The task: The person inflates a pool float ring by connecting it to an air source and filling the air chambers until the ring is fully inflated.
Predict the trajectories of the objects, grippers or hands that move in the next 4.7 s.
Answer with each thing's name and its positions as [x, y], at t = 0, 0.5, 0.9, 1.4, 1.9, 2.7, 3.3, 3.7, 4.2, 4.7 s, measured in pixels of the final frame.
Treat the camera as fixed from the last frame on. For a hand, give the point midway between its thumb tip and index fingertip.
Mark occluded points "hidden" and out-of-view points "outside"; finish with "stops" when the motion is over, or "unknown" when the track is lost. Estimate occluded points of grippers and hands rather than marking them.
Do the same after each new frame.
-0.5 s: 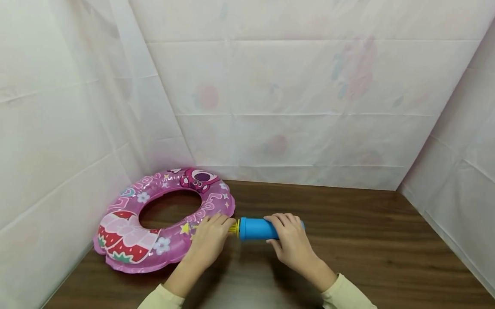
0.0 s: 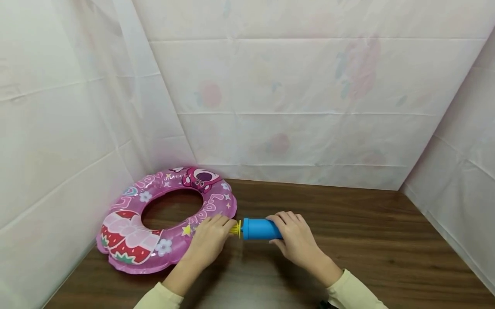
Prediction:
blue and yellow hand air pump: [254, 229] [273, 231] [284, 231] [289, 231] [275, 234] [253, 230] [258, 232] [275, 236] [288, 234] [289, 232]
right hand: [261, 232] [285, 234] [302, 234] [309, 236] [288, 238] [259, 232] [266, 236] [289, 241] [311, 238] [311, 235]

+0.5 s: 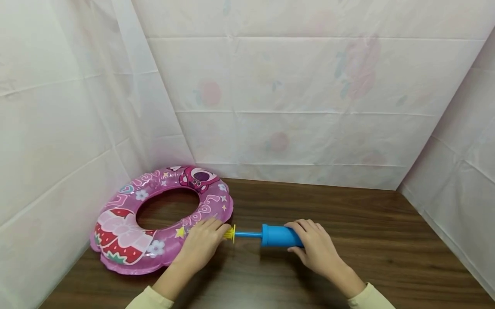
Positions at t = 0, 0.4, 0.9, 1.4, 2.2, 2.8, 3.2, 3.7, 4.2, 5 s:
blue and yellow hand air pump: [268, 235] [279, 235] [284, 236] [269, 239] [247, 234] [252, 236] [269, 241] [283, 240] [284, 238] [247, 238]
right hand: [280, 239] [298, 239] [305, 242] [282, 243] [253, 236] [261, 240] [284, 246] [307, 244] [307, 241] [251, 240]

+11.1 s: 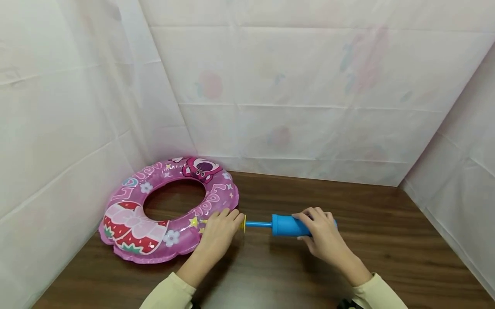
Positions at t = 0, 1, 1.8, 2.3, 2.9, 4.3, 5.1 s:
blue and yellow hand air pump: [277, 225] [258, 226] [270, 230] [288, 232] [294, 229] [258, 225] [282, 232]
right hand: [289, 229] [263, 229] [282, 235] [307, 236] [314, 234] [264, 228] [297, 236]

